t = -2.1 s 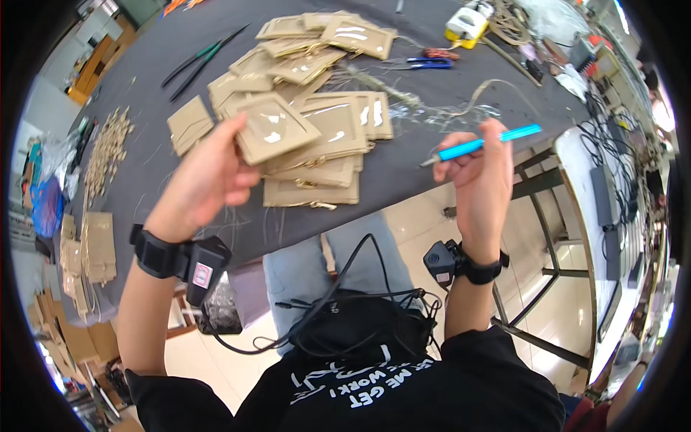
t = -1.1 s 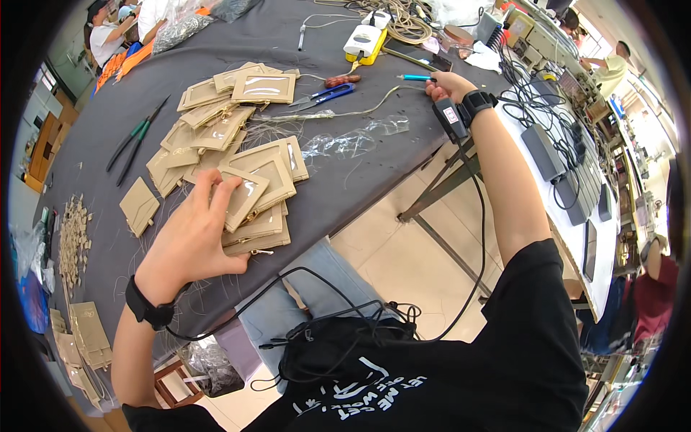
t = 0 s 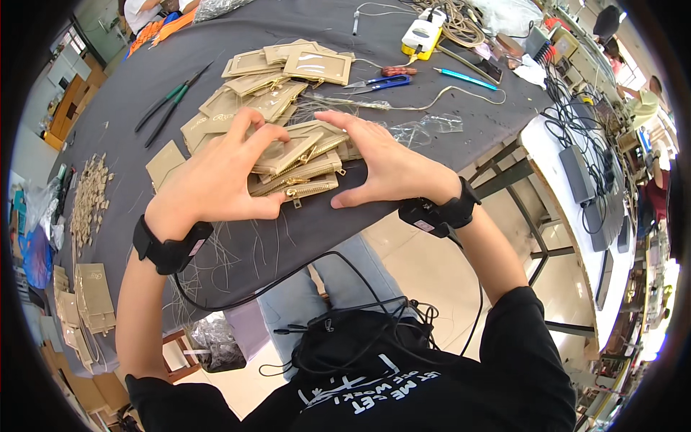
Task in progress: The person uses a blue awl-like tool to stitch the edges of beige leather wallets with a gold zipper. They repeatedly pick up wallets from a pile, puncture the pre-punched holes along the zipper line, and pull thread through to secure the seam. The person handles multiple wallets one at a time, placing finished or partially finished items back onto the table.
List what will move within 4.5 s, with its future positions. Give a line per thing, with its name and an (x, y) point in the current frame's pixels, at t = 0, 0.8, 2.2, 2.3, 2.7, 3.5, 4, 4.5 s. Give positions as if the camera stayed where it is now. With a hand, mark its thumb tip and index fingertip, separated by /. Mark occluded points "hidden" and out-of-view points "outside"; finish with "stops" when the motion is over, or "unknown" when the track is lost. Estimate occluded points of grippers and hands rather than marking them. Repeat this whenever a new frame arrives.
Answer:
beige zippered wallet: (283, 149) (291, 130) hidden hidden hidden hidden hidden hidden
stack of beige wallets: (302, 162) (310, 138) (295, 145) (292, 147) (292, 176) (280, 194) (277, 180) (98, 291)
left hand: (264, 198)/(280, 141) (264, 173)/(278, 127) (286, 150)/(275, 110) (277, 158)/(265, 128) (275, 192)/(271, 138) (234, 169)/(240, 157) (288, 214)/(240, 170) (104, 296)/(88, 290)
right hand: (340, 191)/(325, 118) (342, 173)/(319, 100) (305, 181)/(292, 99) (309, 181)/(294, 102) (313, 205)/(303, 136) (302, 229)/(308, 110) (308, 203)/(314, 118) (308, 190)/(299, 136)

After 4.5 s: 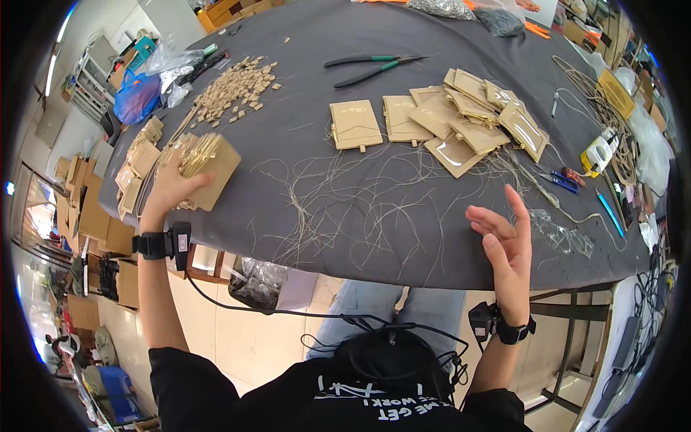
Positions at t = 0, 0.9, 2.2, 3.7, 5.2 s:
left hand: (209, 176)/(192, 158) (229, 179)/(223, 145) (584, 72)/(587, 42) unknown
right hand: (488, 235)/(504, 189) (594, 233)/(594, 218) (618, 240)/(625, 226) outside (547, 294)/(552, 301)

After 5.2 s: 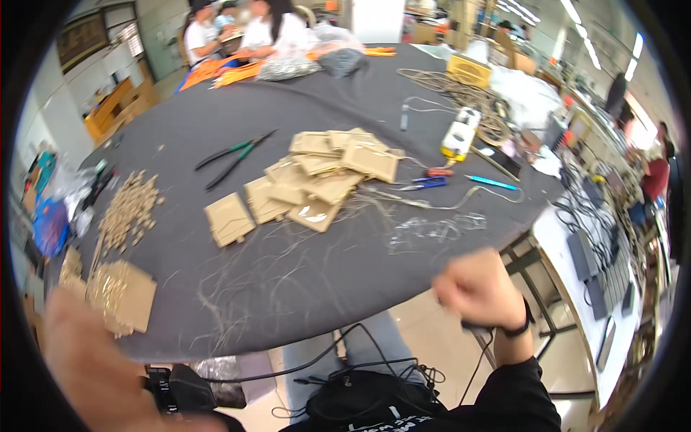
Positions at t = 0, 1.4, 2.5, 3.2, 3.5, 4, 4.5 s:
blue pen-shaped tool: (491, 183) (501, 201) (422, 246) (376, 263) (373, 267) stops
beige zippered wallet: (370, 161) (354, 151) (311, 277) stops
right hand: (440, 287)/(450, 288) (516, 193)/(518, 196) (429, 226)/(413, 223) (364, 250)/(357, 255) (356, 256)/(355, 259) (354, 258)/(355, 259) (367, 252)/(358, 256)

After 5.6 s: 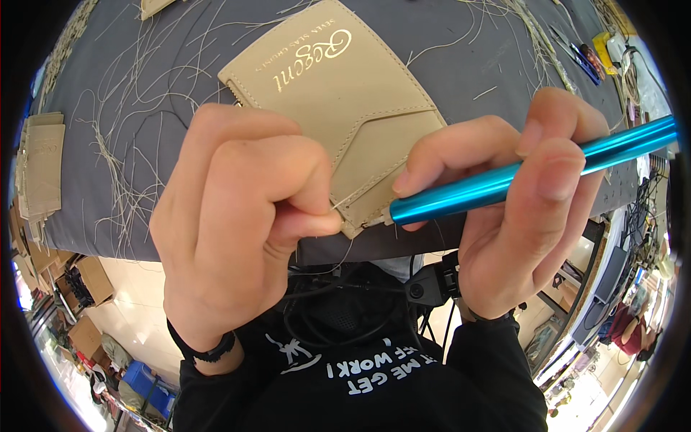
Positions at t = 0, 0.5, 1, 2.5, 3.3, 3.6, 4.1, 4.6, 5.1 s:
blue pen-shaped tool: (529, 177) (537, 172) (541, 169) (595, 170) (555, 159) (566, 164) (578, 171) (607, 207) (556, 134)
beige zippered wallet: (335, 108) (335, 108) (335, 108) (458, 146) (451, 144) (452, 143) (457, 141) (458, 144) (473, 87)
beige zippered wallet: (157, 5) (157, 5) (157, 5) (157, 5) (157, 5) (157, 5) (157, 5) (157, 5) outside
left hand: (351, 208)/(298, 188) (360, 223)/(290, 171) (330, 198)/(262, 139) (362, 241)/(337, 178) (322, 183)/(316, 191) (361, 226)/(315, 200) (329, 213)/(322, 209) (219, 187)/(191, 155) outside/(146, 9)
right hand: (618, 175)/(539, 124) (605, 166)/(518, 126) (608, 155)/(529, 122) (611, 142)/(589, 114) (571, 123)/(526, 115) (590, 125)/(557, 119) (539, 145)/(552, 126) (600, 190)/(580, 161) (550, 124)/(543, 110)

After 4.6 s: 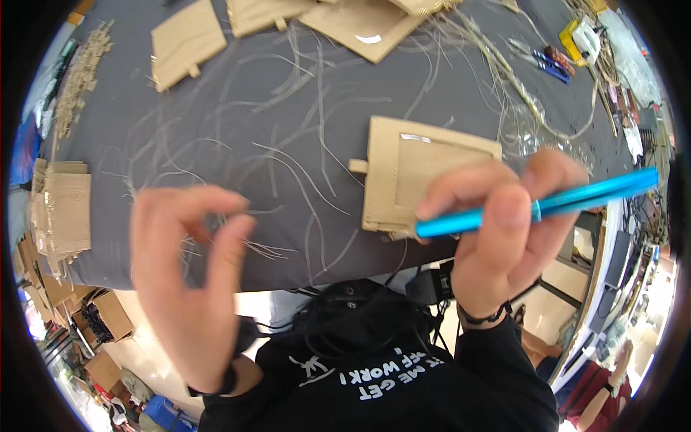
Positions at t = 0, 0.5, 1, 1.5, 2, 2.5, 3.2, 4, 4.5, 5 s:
blue pen-shaped tool: (531, 210) (489, 161) (623, 267) (467, 143) (406, 156) (349, 160) (427, 170) (499, 234) (466, 187) (423, 193)
beige zippered wallet: (430, 176) (442, 125) (470, 114) stops
beige zippered wallet: (187, 42) (197, 39) (364, 173) (356, 191) (362, 203) (366, 203) (376, 200) (385, 178) stops
left hand: (254, 227)/(234, 207) (191, 49)/(160, 70) (353, 198)/(333, 145) (273, 222)/(289, 171) (267, 228)/(263, 210) (269, 236)/(263, 217) (264, 221)/(255, 189) (311, 245)/(303, 222) (323, 231)/(299, 228) (289, 221)/(273, 229)
right hand: (508, 201)/(512, 177) (478, 158)/(479, 144) (663, 242)/(649, 208) (490, 107)/(450, 95) (373, 153)/(396, 123) (321, 161)/(373, 120) (457, 135)/(431, 122) (554, 215)/(511, 159) (499, 142)/(453, 115) (416, 182)/(432, 151)

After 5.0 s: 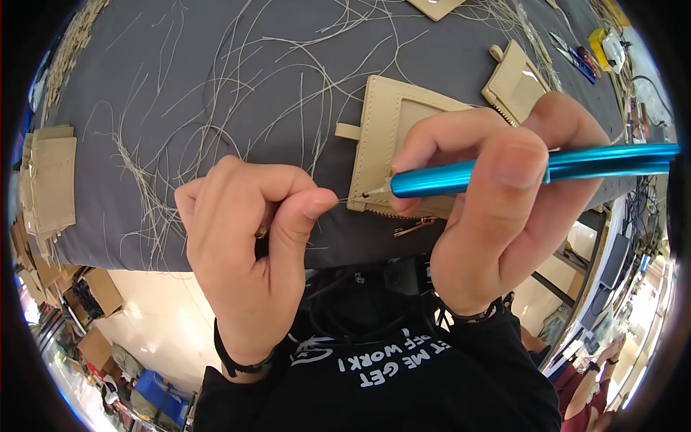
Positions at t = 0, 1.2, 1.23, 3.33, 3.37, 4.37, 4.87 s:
blue pen-shaped tool: (527, 171) (517, 186) (517, 184) hidden hidden (561, 157) (526, 162)
beige zippered wallet: (419, 149) (421, 149) (419, 149) (540, 82) stops
beige zippered wallet: hidden hidden hidden outside outside (490, 249) (416, 189)
left hand: (322, 190)/(296, 200) (293, 191)/(277, 199) (279, 182)/(265, 187) outside outside (333, 182)/(329, 150) (307, 178)/(309, 171)
right hand: (554, 158)/(520, 124) (553, 166)/(460, 150) (560, 163)/(472, 136) unknown

